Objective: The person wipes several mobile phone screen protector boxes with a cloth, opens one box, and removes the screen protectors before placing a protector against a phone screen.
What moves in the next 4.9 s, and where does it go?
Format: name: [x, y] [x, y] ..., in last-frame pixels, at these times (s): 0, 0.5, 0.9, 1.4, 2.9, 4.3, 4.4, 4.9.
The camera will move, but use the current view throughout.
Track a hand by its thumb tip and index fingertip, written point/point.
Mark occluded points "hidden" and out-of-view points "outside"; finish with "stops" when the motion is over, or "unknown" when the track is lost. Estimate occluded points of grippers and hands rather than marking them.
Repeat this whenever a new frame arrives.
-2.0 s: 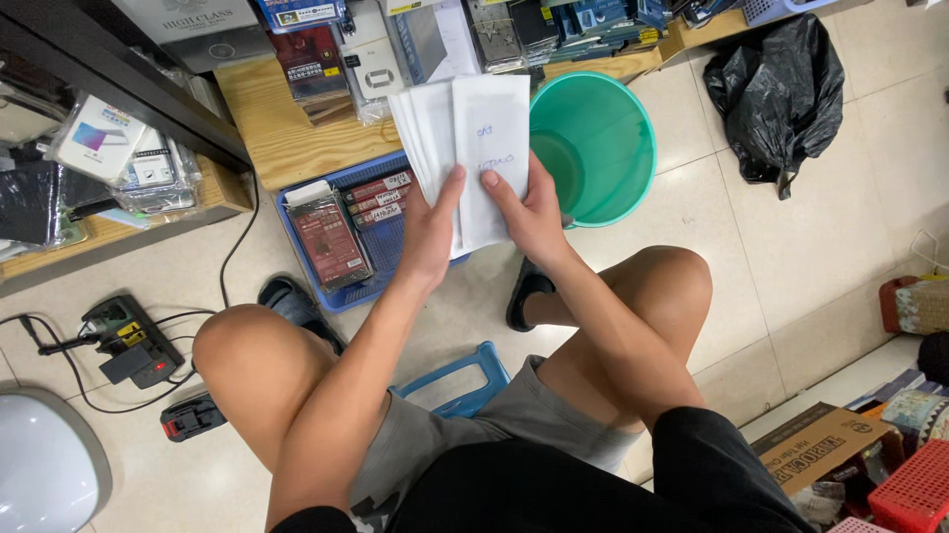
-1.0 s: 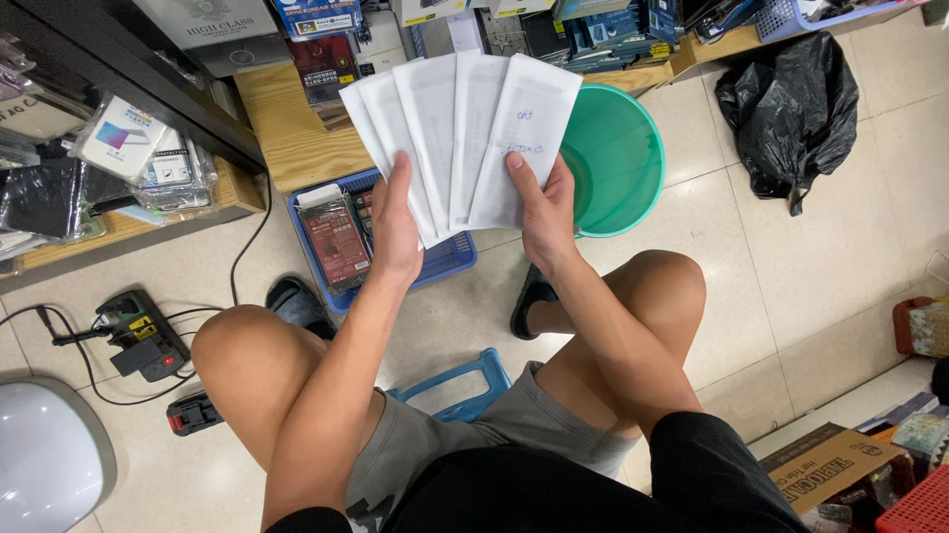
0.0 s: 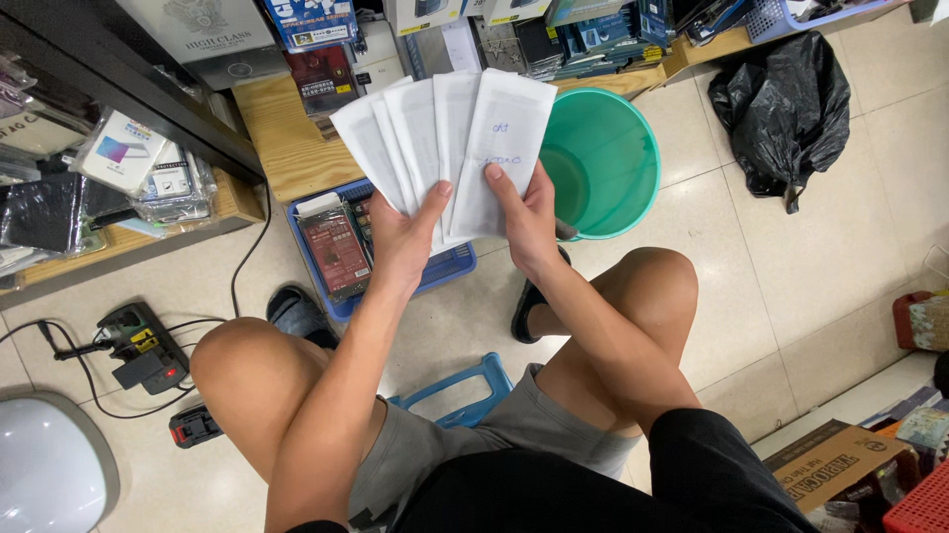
stack of white paper sleeves: [440, 157] [428, 159] [427, 166] [431, 164] [418, 205] [318, 187] [339, 187] [355, 227]
white paper sleeve with handwriting: [501, 154] [486, 156] [467, 168] [467, 164] hidden hidden hidden hidden
left hand: [458, 181]/[430, 152] [439, 182]/[412, 149] [455, 184]/[419, 147] [443, 177]/[419, 145] [443, 177]/[403, 154] [382, 171]/[317, 176] [403, 180]/[329, 179] [437, 190]/[367, 162]
right hand: [489, 159]/[501, 158] [469, 162]/[489, 161] [454, 171]/[473, 166] [488, 157]/[482, 158] [431, 265]/[440, 211] [405, 221]/[398, 212] [417, 229]/[425, 226] [379, 231]/[382, 228]

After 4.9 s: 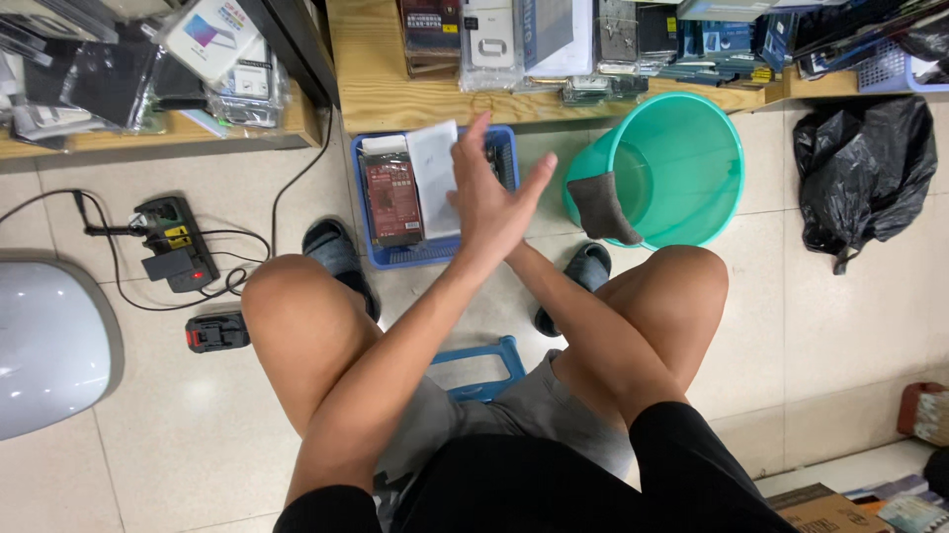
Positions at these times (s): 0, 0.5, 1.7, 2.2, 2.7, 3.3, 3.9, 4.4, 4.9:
stack of white paper sleeves: [434, 178] [388, 206] [428, 201] stops
white paper sleeve with handwriting: hidden hidden [521, 155] [549, 172] [590, 177] [592, 191] [573, 189] stops
black screen protector: hidden hidden hidden [556, 97] [613, 164] [696, 151] [726, 129] [701, 153] [696, 168]
left hand: [554, 162]/[484, 114] [570, 198]/[534, 148] [562, 141]/[509, 87] [594, 178]/[552, 113] [575, 210]/[597, 129] [609, 230]/[606, 144] [600, 219]/[579, 131] [596, 215]/[570, 129] [601, 219]/[573, 124]
right hand: [455, 187]/[456, 185] [415, 216]/[421, 215] [523, 256]/[545, 185] [546, 231]/[567, 223] [630, 170]/[628, 173] [685, 211]/[698, 135] [788, 130]/[724, 81] [751, 132]/[686, 133] [737, 143]/[681, 167]

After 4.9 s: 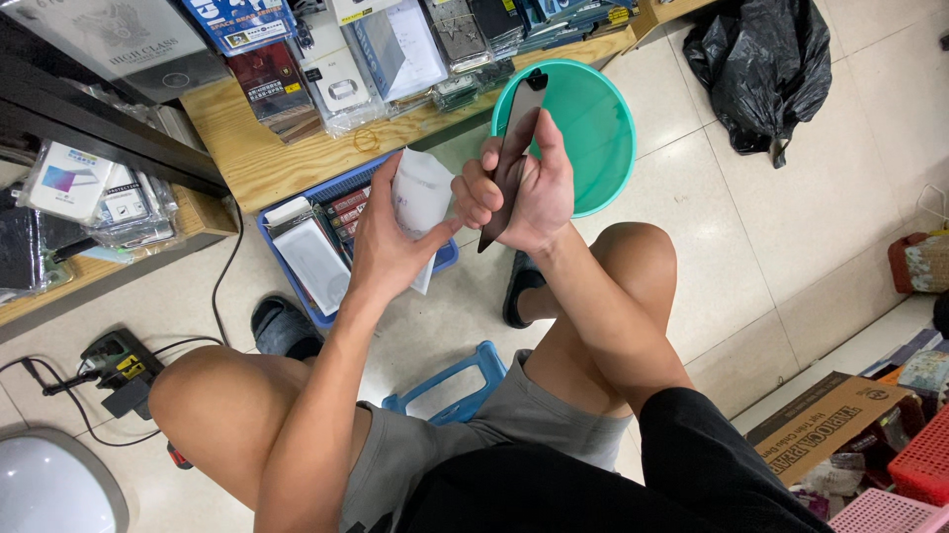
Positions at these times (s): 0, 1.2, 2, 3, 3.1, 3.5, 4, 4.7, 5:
white paper sleeve with handwriting: [421, 207] [394, 199] [390, 199] [407, 197] [411, 201] [421, 210] [426, 221] stops
black screen protector: [512, 155] [474, 139] [458, 114] [481, 138] [496, 138] [511, 118] [522, 131] [512, 141] [510, 140]
left hand: [460, 229]/[400, 151] [388, 176]/[369, 150] [378, 178]/[384, 166] [410, 187]/[376, 227] [417, 192]/[402, 215] [417, 202]/[414, 216] [424, 212]/[426, 206] stops
right hand: [547, 116]/[487, 163] [488, 110]/[458, 112] [488, 124]/[494, 105] [478, 156]/[477, 97] [462, 152]/[478, 90] [545, 97]/[493, 59] [573, 89]/[533, 100] [533, 91]/[548, 135] [527, 88]/[539, 134]

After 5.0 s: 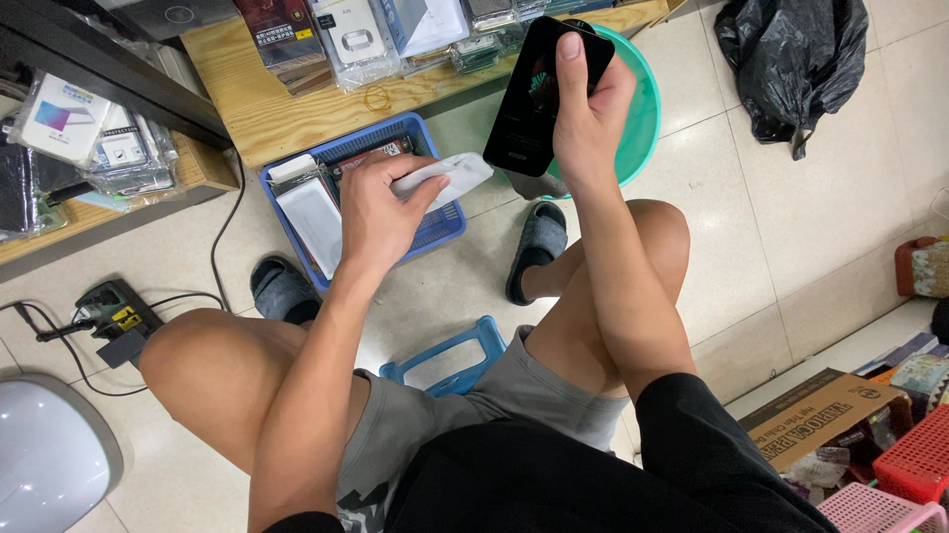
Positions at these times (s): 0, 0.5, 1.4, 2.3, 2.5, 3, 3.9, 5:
white paper sleeve with handwriting: [449, 179] [447, 179] [446, 179] [458, 207] [462, 212] [453, 205] stops
black screen protector: [546, 96] [547, 97] [538, 97] [510, 115] [511, 110] [500, 103] [517, 90] [529, 83]
left hand: [444, 177]/[440, 168] [444, 177]/[439, 170] [441, 178]/[440, 167] [466, 199]/[424, 215] [470, 199]/[443, 217] [466, 187]/[461, 197] [464, 186]/[460, 193] [456, 179]/[448, 195]
right hand: [572, 38]/[578, 92] [579, 36]/[592, 93] [566, 34]/[575, 91] [524, 64]/[526, 108] [533, 53]/[499, 80] [524, 56]/[506, 73] [572, 34]/[554, 46] [592, 33]/[567, 24]

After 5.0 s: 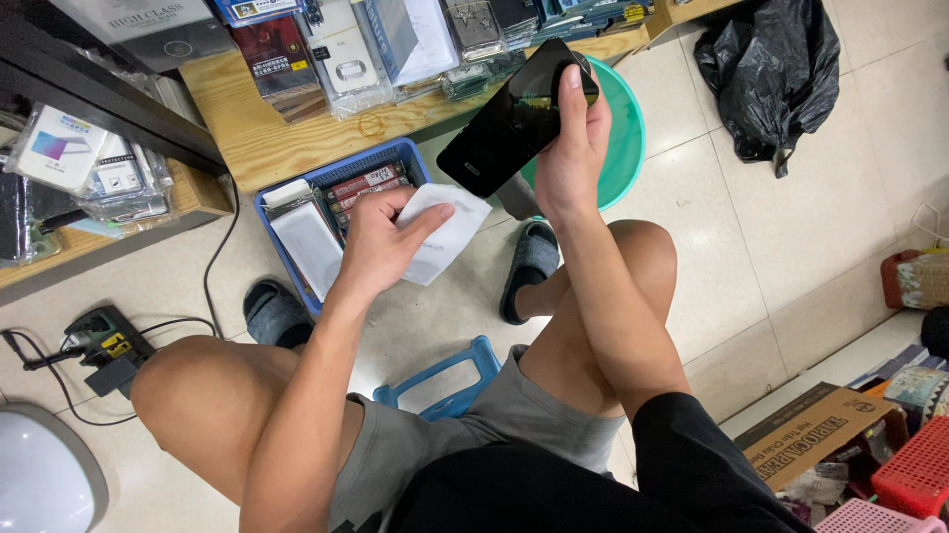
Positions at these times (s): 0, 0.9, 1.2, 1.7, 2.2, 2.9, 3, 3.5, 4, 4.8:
white paper sleeve with handwriting: [440, 232] [439, 239] [441, 243] [444, 236] [439, 239] [445, 253] [444, 253] [442, 250] [406, 201] [413, 189]
black screen protector: [516, 118] [500, 118] [497, 122] [497, 129] [493, 143] [488, 150] [484, 154] [504, 141] [506, 222] [496, 226]
left hand: [448, 208]/[441, 223] [452, 213]/[446, 222] [456, 217]/[453, 221] [453, 215]/[439, 233] [452, 215]/[436, 233] [465, 229]/[451, 244] [465, 228]/[450, 244] [459, 230]/[454, 232] [401, 196]/[405, 185] [425, 195]/[408, 173]
right hand: [574, 73]/[551, 64] [570, 87]/[555, 70] [571, 90]/[555, 73] [556, 86]/[543, 79] [517, 96]/[511, 85] [505, 106]/[504, 83] [499, 111]/[498, 88] [533, 90]/[537, 66] [468, 164]/[466, 170] [451, 185]/[450, 177]

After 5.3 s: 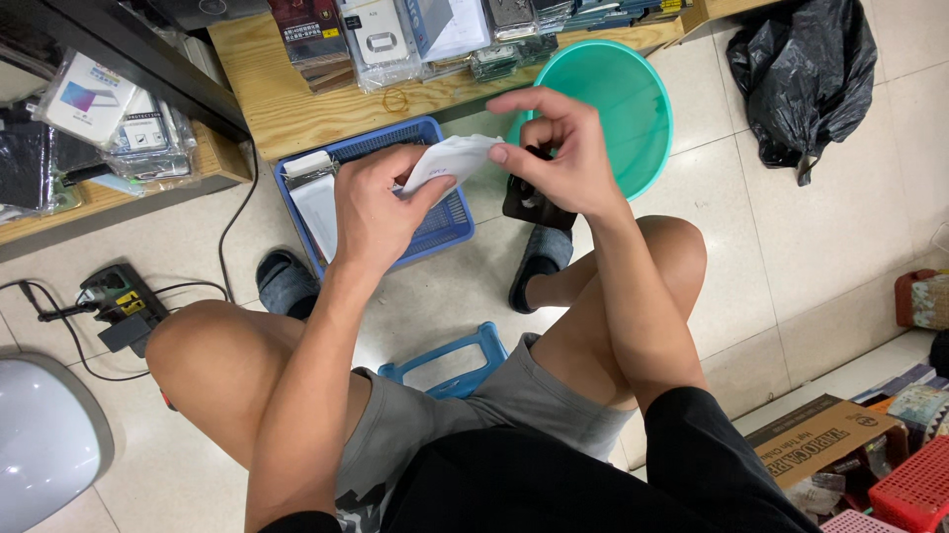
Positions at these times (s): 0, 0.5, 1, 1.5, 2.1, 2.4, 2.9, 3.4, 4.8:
white paper sleeve with handwriting: [448, 164] [452, 178] [451, 198] [430, 205] [442, 217] [443, 218] [435, 220] [438, 219] [446, 219]
black screen protector: [537, 192] [541, 197] [550, 187] [538, 179] [553, 117] [547, 70] [543, 86] [541, 91] [535, 107]
white WEKOME inner sleeve: [474, 144] [466, 141] [478, 139] [446, 160] [465, 187] [466, 183] [457, 177] [459, 179] [469, 184]
left hand: [451, 174]/[434, 168] [453, 187]/[415, 199] [461, 212]/[441, 203] [434, 146]/[439, 171] [456, 177]/[460, 176] [460, 175]/[440, 205] [455, 168]/[446, 194] [454, 171]/[451, 191] [466, 177]/[450, 204]
right hand: [493, 145]/[491, 110] [493, 135]/[491, 133] [515, 111]/[520, 123] [534, 79]/[525, 112] [608, 27]/[602, 75] [642, 30]/[627, 69] [640, 39]/[626, 71] [633, 42]/[620, 69] [609, 41]/[602, 80]

